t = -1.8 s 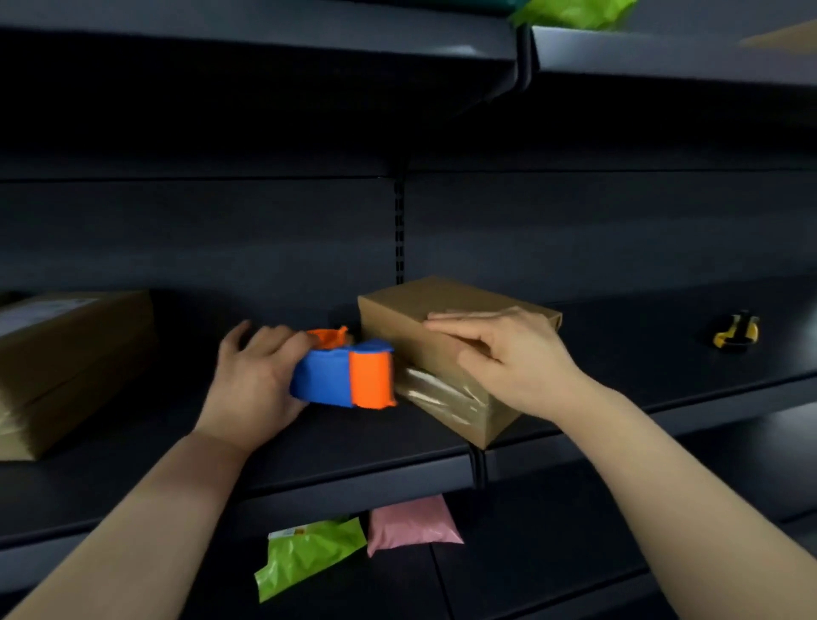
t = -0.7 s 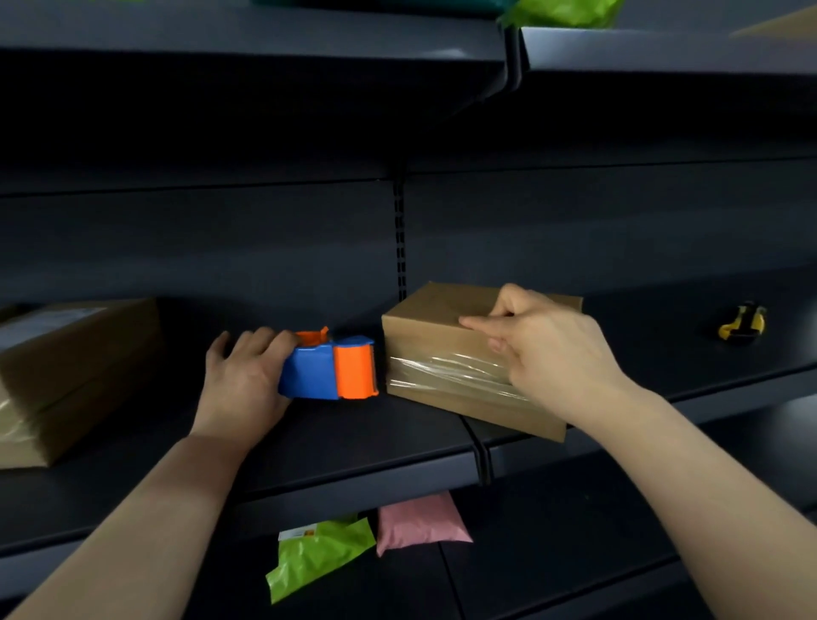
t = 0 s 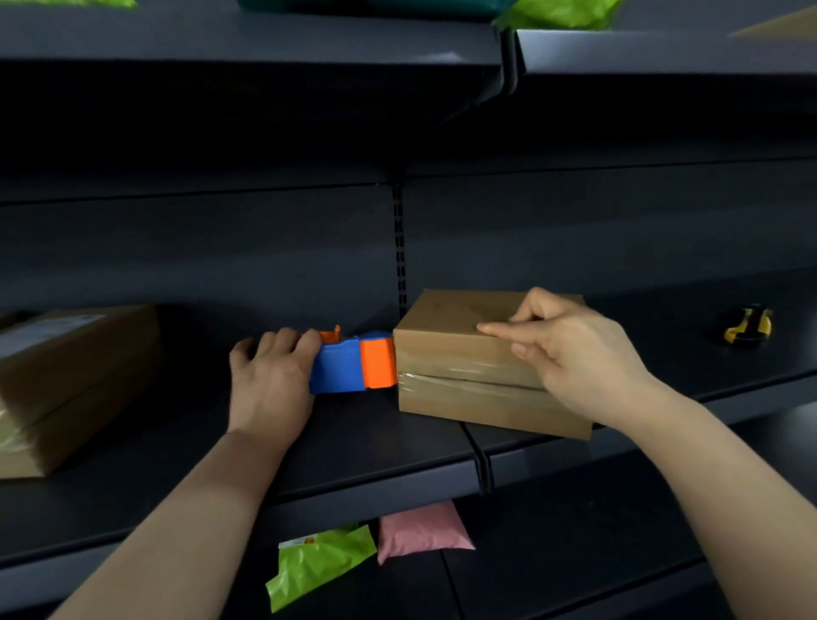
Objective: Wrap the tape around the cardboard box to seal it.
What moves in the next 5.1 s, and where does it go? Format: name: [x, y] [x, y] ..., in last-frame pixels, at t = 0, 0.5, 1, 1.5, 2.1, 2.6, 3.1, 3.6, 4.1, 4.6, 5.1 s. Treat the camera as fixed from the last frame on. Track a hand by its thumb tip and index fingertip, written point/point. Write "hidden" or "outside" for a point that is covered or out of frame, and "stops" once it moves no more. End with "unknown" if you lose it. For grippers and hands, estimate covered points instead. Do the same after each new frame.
blue and orange tape dispenser: [345, 363] [347, 369] [355, 369] [348, 372] [325, 372] [316, 364] [308, 361] [295, 372] [296, 382] [295, 379] [294, 373]
brown cardboard box with label: [492, 360] [507, 352] [493, 350] [503, 344] [477, 352] [486, 352] [485, 352] [492, 330] stops
left hand: [287, 392]/[304, 345] [301, 400]/[307, 356] [311, 400]/[318, 355] [312, 400]/[318, 357] [287, 403]/[301, 352] [255, 400]/[272, 347] [255, 390]/[270, 346] [240, 401]/[268, 351] [254, 402]/[276, 356] [242, 403]/[268, 354] [234, 402]/[261, 348]
right hand: [517, 342]/[479, 323] [392, 330]/[414, 325] [492, 311]/[502, 313] [411, 321]/[406, 301] [456, 324]/[430, 305] [468, 324]/[442, 305] [466, 324]/[439, 304] [366, 366]/[377, 371] [382, 355]/[380, 373] [374, 370]/[373, 340] [391, 383]/[372, 290]

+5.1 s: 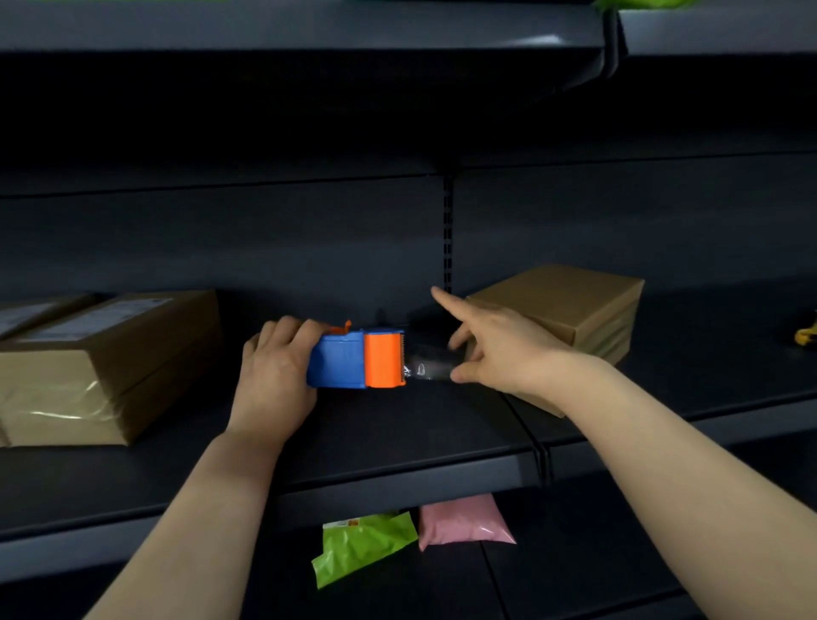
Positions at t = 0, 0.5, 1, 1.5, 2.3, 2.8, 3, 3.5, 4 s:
blue and orange tape dispenser: [349, 359] [341, 355] [355, 358] [370, 354] [400, 358] [432, 381] [427, 382] [359, 357] [385, 352]
brown cardboard box with label: [562, 322] [547, 334] [533, 337] [529, 338] [509, 331] [495, 341] [497, 341] [534, 349] [537, 347]
left hand: [292, 385]/[319, 334] [281, 384]/[306, 332] [297, 383]/[325, 329] [310, 376]/[335, 327] [341, 376]/[359, 338] [391, 383]/[404, 348] [389, 383]/[404, 348] [303, 388]/[324, 336] [328, 368]/[346, 331]
right hand: [447, 373]/[430, 280] [501, 301]/[498, 282] [518, 306]/[497, 289] [526, 316]/[490, 300] [465, 313]/[497, 321] [492, 315]/[458, 283] [466, 303]/[457, 287] [550, 313]/[512, 296] [554, 315]/[513, 304]

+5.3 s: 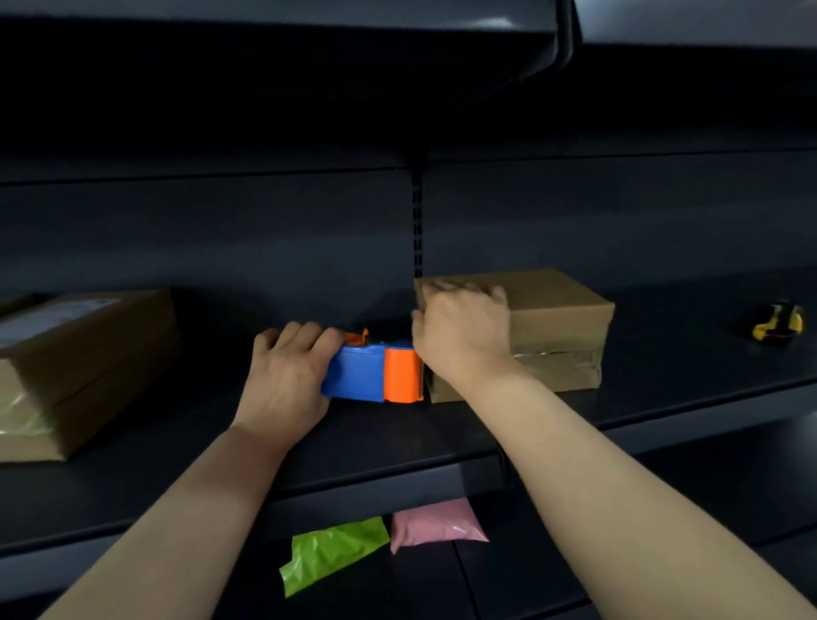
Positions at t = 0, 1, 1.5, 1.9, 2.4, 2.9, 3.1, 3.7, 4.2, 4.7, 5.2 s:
blue and orange tape dispenser: [364, 371] [343, 356] [385, 350] [395, 358] [397, 362] [411, 377] [381, 367] [369, 361] [409, 349] [360, 343] [344, 356]
brown cardboard box with label: [517, 332] [528, 352] [528, 351] [528, 337] [516, 335] [497, 338] [503, 339] [513, 337] [522, 336] [502, 337] [503, 337]
left hand: [314, 385]/[337, 342] [284, 376]/[310, 330] [333, 362]/[355, 325] [336, 373]/[361, 335] [341, 380]/[361, 344] [361, 383]/[384, 345] [329, 382]/[358, 339] [311, 360]/[342, 320] [370, 337]/[388, 305] [388, 366]/[341, 305] [465, 372]/[479, 380]
right hand: [410, 303]/[424, 290] [510, 343]/[480, 314] [521, 347]/[485, 320] [470, 308]/[495, 324] [449, 315]/[491, 317] [481, 321]/[469, 310] [487, 312]/[471, 310] [466, 394]/[470, 296] [456, 374]/[462, 292] [469, 380]/[466, 305] [486, 319]/[477, 318]

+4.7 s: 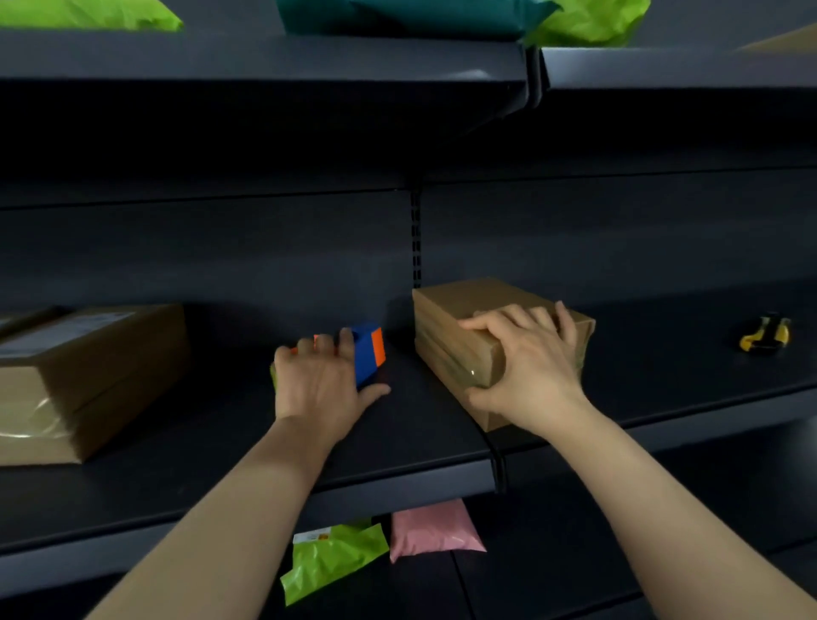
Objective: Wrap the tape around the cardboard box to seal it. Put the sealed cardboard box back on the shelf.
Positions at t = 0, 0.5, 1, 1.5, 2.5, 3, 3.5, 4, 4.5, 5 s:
brown cardboard box with label: [492, 348] [499, 346] [478, 355] [453, 358] [443, 343] [458, 344] [482, 355] [547, 332] [596, 313] [596, 313]
left hand: [386, 376]/[342, 318] [458, 381]/[472, 389] [462, 289]/[448, 317] [457, 294]/[463, 320] [489, 332]/[445, 333] [496, 305]/[470, 315] [475, 291]/[475, 300] [568, 358]/[565, 330] [429, 358]/[450, 343] [65, 366]/[101, 343]
right hand: [462, 389]/[459, 318] [476, 331]/[469, 329] [561, 281]/[537, 306] [553, 295]/[537, 293] [609, 276]/[563, 294] [649, 280]/[624, 333] [655, 279]/[653, 343] [592, 340]/[584, 305] [502, 341]/[481, 327] [251, 391]/[222, 400]

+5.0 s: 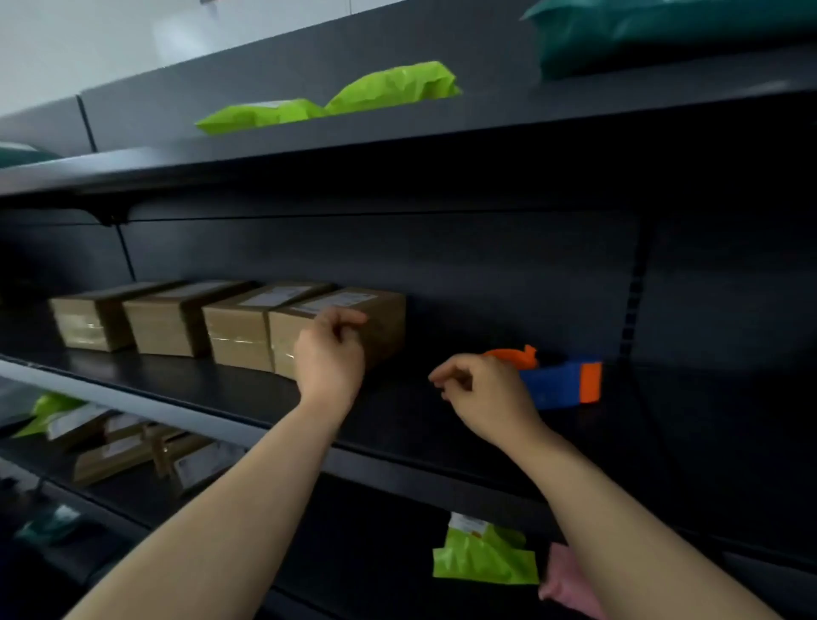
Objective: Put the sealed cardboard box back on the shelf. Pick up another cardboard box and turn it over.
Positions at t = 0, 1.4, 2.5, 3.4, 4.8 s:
brown cardboard box with label: [342, 330] [375, 305] [709, 392] [685, 374] [697, 385]
left hand: [339, 326]/[360, 316] [308, 280]/[323, 285] [632, 372]/[623, 379] [557, 336]/[587, 346] [653, 364]/[675, 380]
right hand: [446, 379]/[426, 380] [392, 285]/[414, 268] outside outside [790, 441]/[777, 400]

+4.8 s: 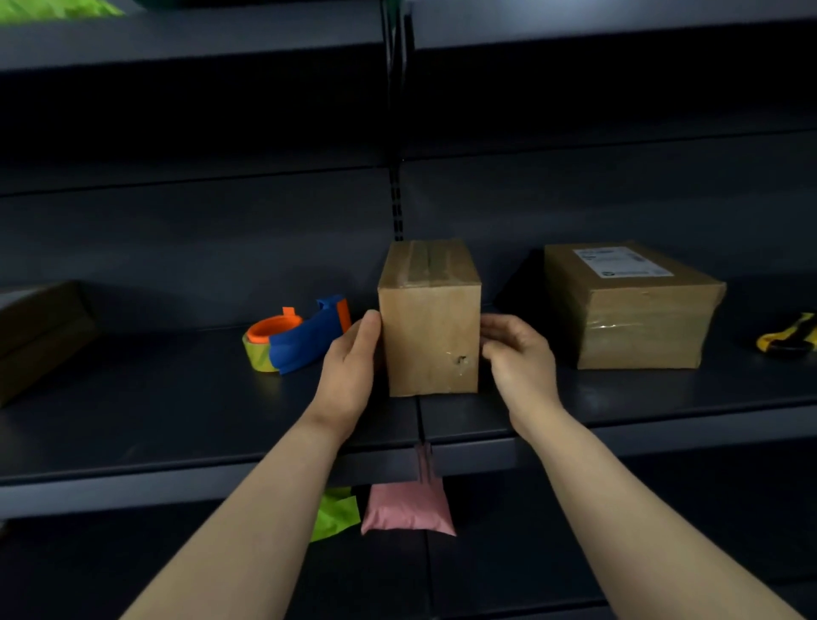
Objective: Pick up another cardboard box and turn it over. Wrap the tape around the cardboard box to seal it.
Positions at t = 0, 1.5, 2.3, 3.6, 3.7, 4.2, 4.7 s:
blue and orange tape dispenser: [296, 337] [301, 330] [153, 373] [186, 370] [181, 370] [173, 375] [232, 369]
left hand: [379, 307]/[404, 317] [304, 344]/[289, 322] [161, 430]/[152, 369] [154, 399]/[173, 342] [153, 397]/[174, 343] [134, 401]/[161, 349] [190, 393]/[211, 340]
right hand: [484, 345]/[472, 317] [351, 352]/[314, 369] [198, 401]/[213, 339] [275, 356]/[260, 355] [290, 353]/[275, 354] [334, 367]/[319, 370] [403, 367]/[403, 359]

